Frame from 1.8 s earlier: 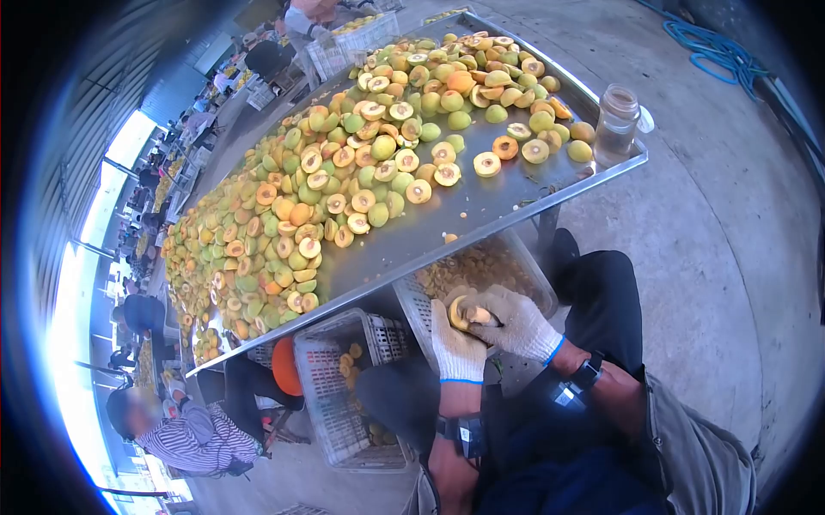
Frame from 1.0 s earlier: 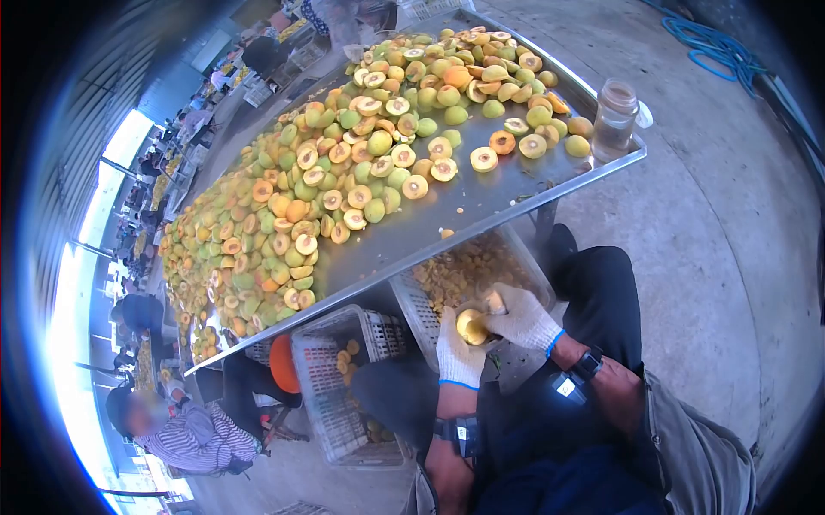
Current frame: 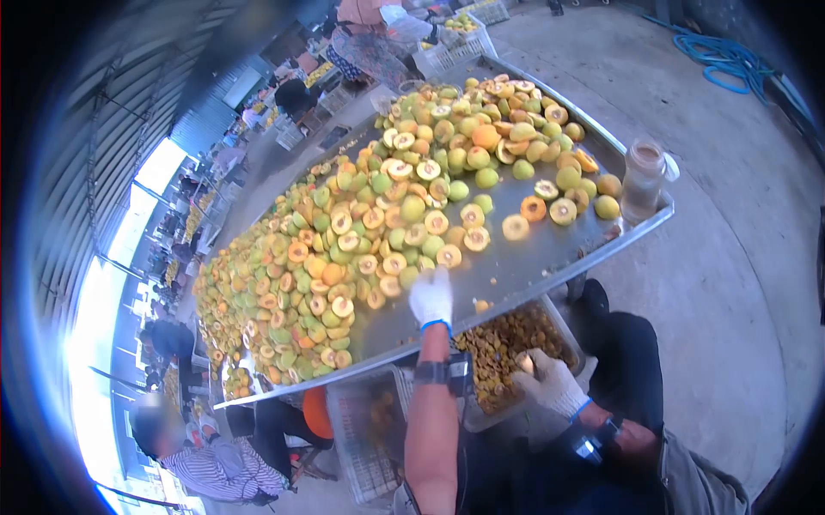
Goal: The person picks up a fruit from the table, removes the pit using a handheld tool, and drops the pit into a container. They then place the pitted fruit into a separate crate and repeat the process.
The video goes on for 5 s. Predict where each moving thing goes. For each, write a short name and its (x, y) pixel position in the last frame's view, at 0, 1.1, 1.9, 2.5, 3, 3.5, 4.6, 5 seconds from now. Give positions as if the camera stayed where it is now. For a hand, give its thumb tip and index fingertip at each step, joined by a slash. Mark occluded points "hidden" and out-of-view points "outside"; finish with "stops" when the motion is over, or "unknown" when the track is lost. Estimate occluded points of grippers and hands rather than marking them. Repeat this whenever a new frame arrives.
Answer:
metal pitting tool: (525, 363) (530, 362) (492, 394) (496, 397) (503, 403) (508, 412) (513, 411) (516, 396)
yellow peach half: (428, 272) (475, 352) (477, 393) (484, 393) (487, 401) (494, 407) (497, 408) (503, 387)
left hand: (439, 265)/(433, 272) (475, 356)/(478, 341) (453, 383)/(472, 371) (456, 376)/(483, 370) (460, 383)/(490, 380) (471, 388)/(501, 390) (472, 377)/(512, 398) (473, 369)/(507, 373)
right hand: (517, 375)/(524, 360) (529, 373)/(531, 356) (491, 408)/(502, 401) (494, 408)/(502, 382) (499, 417)/(501, 416) (499, 424)/(499, 420) (507, 422)/(524, 436) (508, 414)/(511, 407)

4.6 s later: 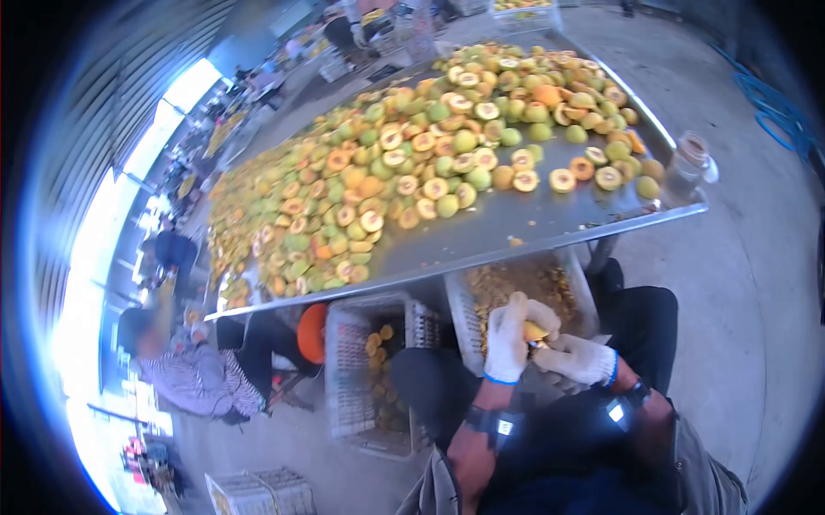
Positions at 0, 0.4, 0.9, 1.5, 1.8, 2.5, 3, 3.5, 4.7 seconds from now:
metal pitting tool: (540, 345) (541, 335) (541, 329) (541, 323) (539, 325) (549, 316) (537, 319) (560, 300) (549, 308)
yellow peach half: (532, 332) (533, 320) (528, 310) (522, 320) (521, 324) (494, 316) (514, 318) (523, 333) hidden
left hand: (514, 294)/(545, 327) (507, 295)/(536, 309) (512, 289)/(532, 309) (496, 299)/(528, 313) (489, 308)/(523, 313) (462, 303)/(493, 303) (492, 300)/(512, 297) (506, 306)/(529, 319) (449, 203)/(439, 197)
right hand: (533, 356)/(545, 376) (532, 351)/(531, 347) (537, 341)/(542, 331) (539, 340)/(545, 332) (538, 340)/(545, 332) (546, 326)/(557, 323) (529, 333)/(537, 320) (554, 312)/(562, 305) (544, 316)/(550, 303)

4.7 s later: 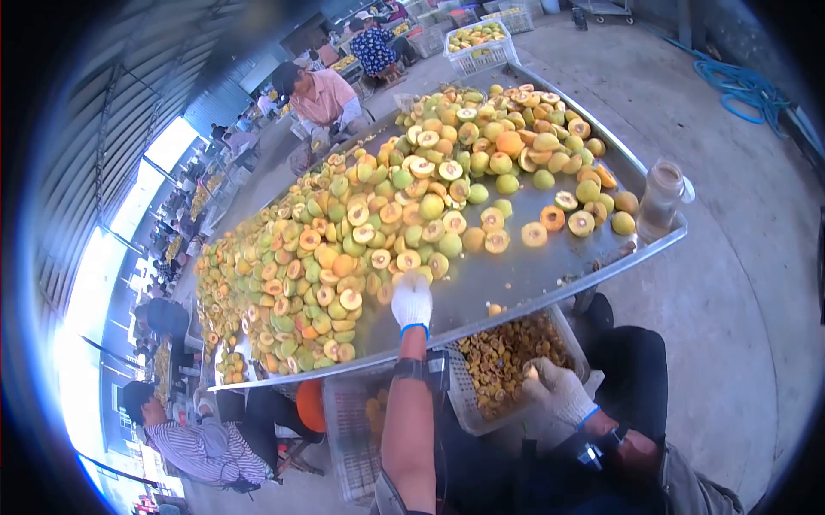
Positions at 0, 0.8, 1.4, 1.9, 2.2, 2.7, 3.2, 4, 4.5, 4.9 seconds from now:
metal pitting tool: (531, 373) (524, 368) (518, 400) (530, 402) (520, 407) (504, 409) (499, 413) (505, 421) (506, 422) (512, 422)
yellow-green peach half: (407, 260) (460, 345) (500, 392) (495, 402) (497, 400) (488, 407) (485, 410) (488, 410) (492, 413) (497, 409)
left hand: (422, 278)/(411, 271) (441, 357)/(449, 328) (472, 392)/(491, 366) (468, 394)/(493, 382) (471, 400)/(494, 380) (458, 399)/(489, 386) (449, 406)/(475, 394) (454, 393)/(489, 393) (455, 398)/(499, 397) (464, 390)/(506, 397)
right hand: (527, 383)/(533, 367) (525, 381)/(527, 378) (518, 416)/(528, 409) (532, 418)/(543, 412) (523, 423)/(539, 414) (505, 421)/(512, 405) (498, 428)/(509, 410) (504, 434)/(508, 418) (504, 435)/(506, 425) (506, 436)/(514, 426)

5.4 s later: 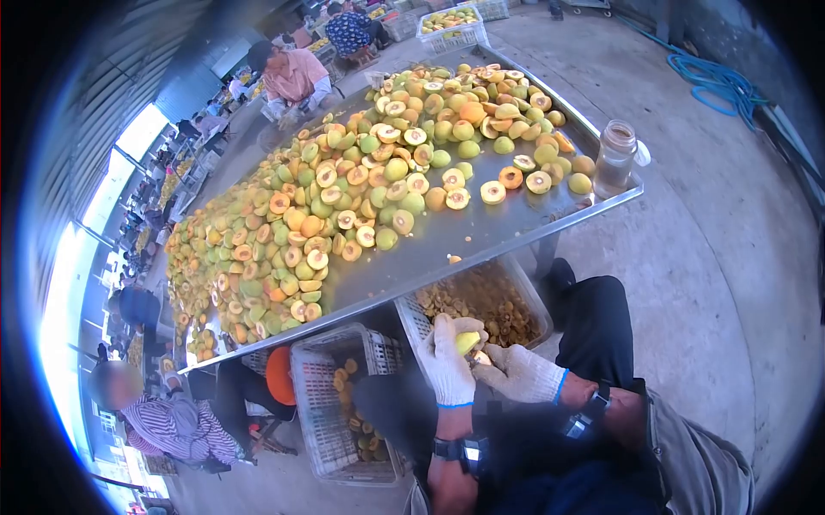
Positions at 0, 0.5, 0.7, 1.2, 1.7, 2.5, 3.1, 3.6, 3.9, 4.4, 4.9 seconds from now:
metal pitting tool: (480, 357) (480, 354) (478, 355) (476, 357) (487, 343) (485, 346) (494, 342) (499, 329) (503, 324) (498, 330) (495, 335)
yellow-green peach half: (467, 341) (469, 340) (465, 341) (467, 342) (463, 341) (334, 432) hidden hidden hidden hidden hidden
small peach core piece: hidden hidden hidden hidden (480, 334) (473, 341) (485, 339) (457, 327) hidden hidden hidden
left hand: (433, 320)/(473, 327) (436, 319)/(476, 323) (432, 319)/(476, 324) (435, 316)/(474, 327) (428, 325)/(458, 322) (305, 418)/(299, 419) (488, 341)/(480, 332) (452, 333)/(453, 324) (447, 332)/(443, 322) (480, 419)/(520, 338) (594, 357)/(613, 314)
right hand: (476, 369)/(482, 365) (477, 369)/(481, 367) (477, 366)/(487, 361) (476, 368)/(489, 357) (485, 351)/(498, 349) (484, 356)/(497, 348) (495, 353)/(502, 344) (498, 343)/(510, 335) (501, 337)/(513, 333) (499, 338)/(508, 337) (493, 345)/(506, 340)

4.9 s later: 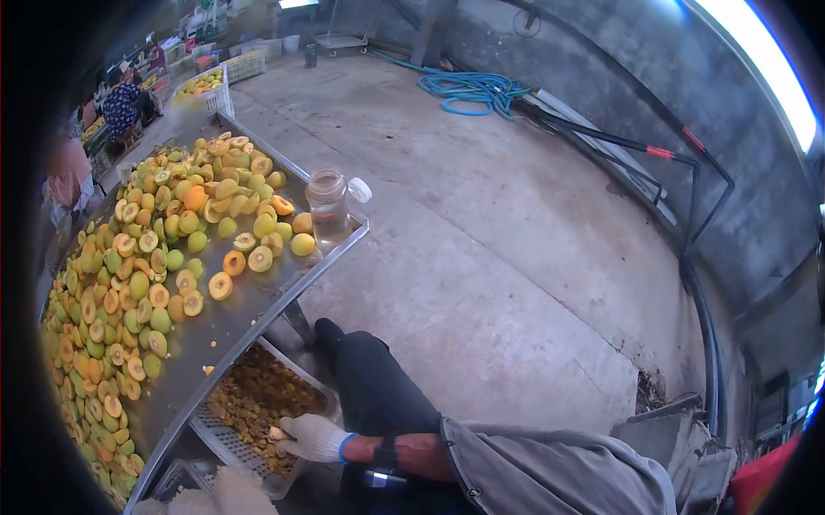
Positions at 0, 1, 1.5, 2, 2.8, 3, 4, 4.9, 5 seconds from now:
metal pitting tool: (277, 433) (294, 378) (281, 358) (304, 379) (274, 465) (237, 458) (251, 446) (253, 452) (252, 453)
yellow-orange peach half: (220, 286) (220, 286) (206, 314) outside (199, 460) (210, 457) (236, 446) (242, 450) (242, 452)
left hand: (247, 511)/(235, 470) (212, 294)/(204, 299) (204, 310)/(201, 308) outside (183, 467)/(186, 447) (192, 460)/(197, 437) (213, 450)/(222, 426) (219, 443)/(231, 432) (219, 443)/(231, 434)
right hand: (281, 443)/(291, 433) (278, 392)/(281, 391) (273, 378)/(272, 380) (297, 402)/(298, 403) (273, 487)/(272, 463) (251, 476)/(260, 457) (252, 459)/(262, 443) (256, 464)/(272, 455) (258, 465)/(274, 455)

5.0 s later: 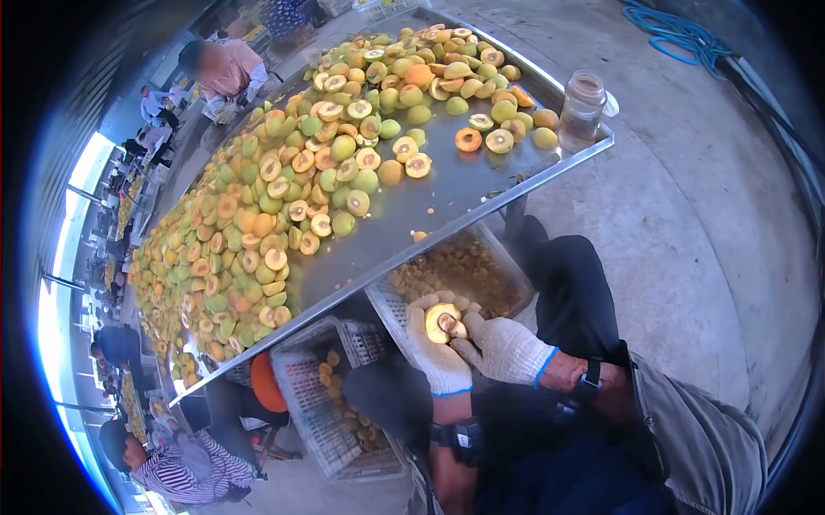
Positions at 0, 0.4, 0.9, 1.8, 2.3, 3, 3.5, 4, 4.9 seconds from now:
metal pitting tool: (452, 326) (453, 329) (449, 335) (454, 343) (459, 338) (464, 326) (470, 320) (469, 315) (471, 326)
yellow-orange peach half: (442, 322) (439, 319) (436, 322) (442, 328) (457, 327) (455, 311) (438, 317) (329, 372) hidden
left hand: (419, 309)/(437, 301) (416, 304)/(438, 300) (403, 308)/(436, 303) (407, 300)/(452, 317) (435, 304)/(468, 313) (431, 286)/(455, 295) (415, 292)/(440, 298) (337, 365)/(326, 353) (459, 324)/(448, 308)
right hand: (456, 339)/(473, 332) (452, 341)/(461, 335) (451, 354)/(456, 343) (450, 351)/(457, 360) (465, 340)/(482, 363) (464, 332)/(469, 334) (472, 331)/(486, 321) (468, 330)/(481, 316) (475, 332)/(475, 316)

